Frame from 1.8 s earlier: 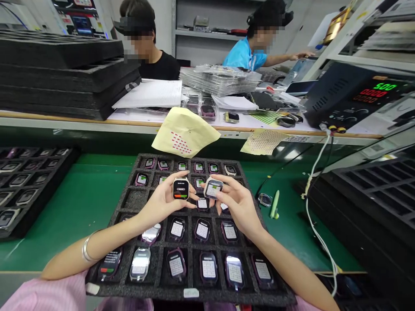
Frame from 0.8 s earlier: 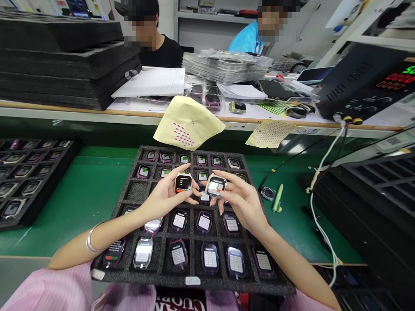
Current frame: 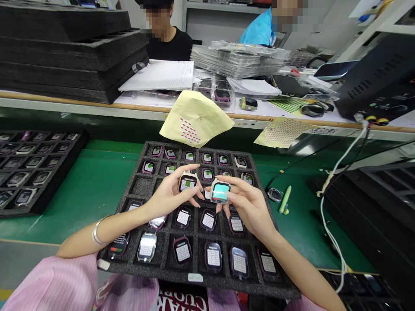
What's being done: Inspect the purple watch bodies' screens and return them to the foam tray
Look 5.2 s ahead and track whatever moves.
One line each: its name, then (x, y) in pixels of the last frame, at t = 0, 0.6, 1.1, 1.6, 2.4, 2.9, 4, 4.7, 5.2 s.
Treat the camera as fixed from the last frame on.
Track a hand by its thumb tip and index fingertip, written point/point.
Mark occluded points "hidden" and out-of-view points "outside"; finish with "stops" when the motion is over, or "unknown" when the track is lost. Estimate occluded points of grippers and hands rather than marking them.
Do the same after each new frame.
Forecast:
white smartwatch body: (189, 183) (188, 181) (187, 184) (161, 188) hidden hidden hidden hidden hidden
white smartwatch body: (220, 192) (219, 187) (244, 190) (254, 202) hidden hidden hidden hidden hidden
purple smartwatch body: (186, 193) (186, 193) (186, 193) (186, 193) (193, 173) (190, 181) (191, 189) stops
purple smartwatch body: (234, 197) (234, 197) (234, 197) (234, 197) (233, 187) (220, 185) (224, 187) (225, 187) (222, 190)
left hand: (200, 187)/(201, 166) (200, 194)/(197, 161) (197, 200)/(191, 160) (168, 193)/(169, 180) (195, 187)/(194, 168) (187, 187)/(201, 170) (198, 205)/(207, 177) (196, 198)/(207, 179) (199, 190)/(206, 176)
right hand: (226, 191)/(217, 176) (217, 197)/(216, 170) (241, 200)/(239, 178) (254, 204)/(247, 188) (229, 197)/(228, 176) (219, 192)/(218, 172) (225, 190)/(222, 173) (226, 190)/(223, 173) (226, 189)/(220, 176)

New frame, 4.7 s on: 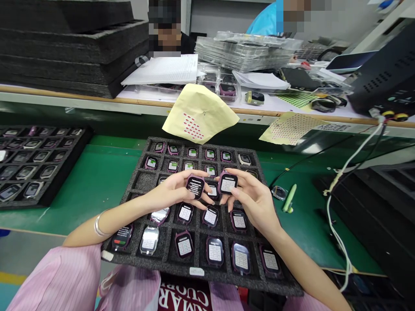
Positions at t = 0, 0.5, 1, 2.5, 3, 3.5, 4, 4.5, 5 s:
purple smartwatch body: (228, 183) (226, 186) (230, 189) hidden hidden (233, 178) (235, 190) (230, 189) (231, 194)
left hand: (199, 194)/(210, 175) (202, 186)/(209, 172) (195, 191)/(205, 170) unknown

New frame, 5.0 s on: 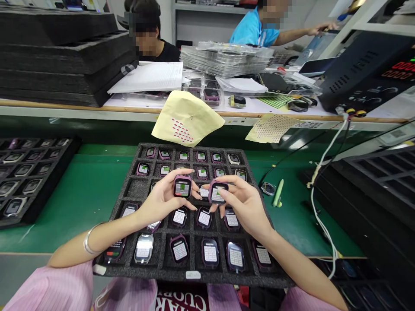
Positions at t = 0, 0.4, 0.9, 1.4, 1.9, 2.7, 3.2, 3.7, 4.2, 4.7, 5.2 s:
purple smartwatch body: (129, 210) (129, 210) (129, 210) (128, 210) (127, 210) (129, 210) (161, 192) (163, 196) (163, 195) (164, 199) (164, 202)
purple smartwatch body: (204, 193) (204, 193) (204, 193) (204, 193) (202, 189) (196, 187) (195, 181) (194, 196) (192, 197) (191, 199) (194, 201)
left hand: (193, 196)/(195, 170) (190, 190)/(192, 169) (193, 194)/(190, 165) (185, 196)/(187, 184) (123, 212)/(132, 202) (127, 221)/(143, 192) (160, 201)/(173, 181) (167, 195)/(175, 185) (166, 193)/(174, 182) (163, 207)/(173, 187) (167, 209)/(176, 187)
right hand: (220, 188)/(216, 180) (217, 199)/(213, 181) (213, 207)/(210, 180) (223, 198)/(218, 184) (201, 196)/(201, 186) (192, 197)/(192, 178) (196, 187)/(191, 169) (195, 189)/(188, 182) (194, 194)/(188, 183) (190, 205)/(187, 184) (195, 194)/(189, 187)

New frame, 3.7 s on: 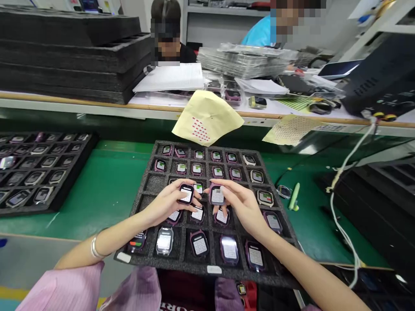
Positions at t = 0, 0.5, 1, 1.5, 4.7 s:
left hand: (191, 192)/(196, 183) (189, 190)/(195, 180) (186, 204)/(195, 185) (191, 205)/(198, 185) unknown
right hand: (219, 187)/(210, 181) (219, 192)/(211, 182) (215, 203)/(210, 183) (220, 192)/(213, 186) unknown

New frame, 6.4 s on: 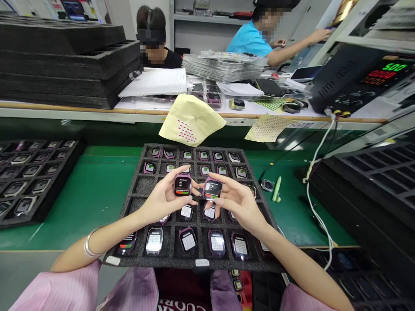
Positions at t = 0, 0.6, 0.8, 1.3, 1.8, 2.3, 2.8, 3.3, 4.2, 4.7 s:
purple smartwatch body: (182, 185) (180, 185) (181, 185) (176, 188) (137, 205) hidden hidden hidden hidden hidden
purple smartwatch body: (212, 189) (212, 191) (211, 191) (207, 187) (204, 187) (203, 187) (203, 187) (203, 187) hidden hidden
purple smartwatch body: (163, 218) (163, 218) (163, 218) (163, 218) (163, 218) (159, 214) (159, 204) (166, 186) (169, 189) (174, 190)
purple smartwatch body: (186, 211) (186, 211) (186, 211) (186, 211) (186, 211) (183, 209) (185, 205) (186, 199) (201, 195) (203, 195)
left hand: (194, 196)/(192, 166) (190, 186)/(192, 171) (190, 194)/(191, 166) (188, 201)/(184, 166) (142, 213)/(144, 198) (159, 217)/(160, 211) (169, 218)/(167, 198) (176, 197)/(175, 179) (175, 183)/(181, 171) (176, 188)/(185, 172)
right hand: (214, 197)/(209, 172) (214, 201)/(207, 176) (212, 203)/(207, 175) (205, 200)/(201, 172) (200, 195)/(194, 185) (182, 217)/(187, 206) (187, 211)/(185, 199) (187, 208)/(181, 187) (203, 187)/(194, 181) (202, 190)/(196, 181)

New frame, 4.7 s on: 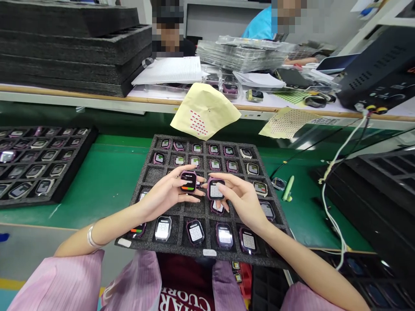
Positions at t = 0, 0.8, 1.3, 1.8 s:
purple smartwatch body: (188, 181) (188, 187) (189, 191) (189, 191)
purple smartwatch body: (216, 189) (217, 193) (225, 201) (219, 198)
left hand: (189, 180)/(198, 165) (190, 189)/(198, 172) (192, 193)/(201, 175) (192, 193)/(199, 176)
right hand: (216, 184)/(209, 175) (219, 187)/(210, 177) (222, 197)/(216, 183) (216, 195)/(211, 181)

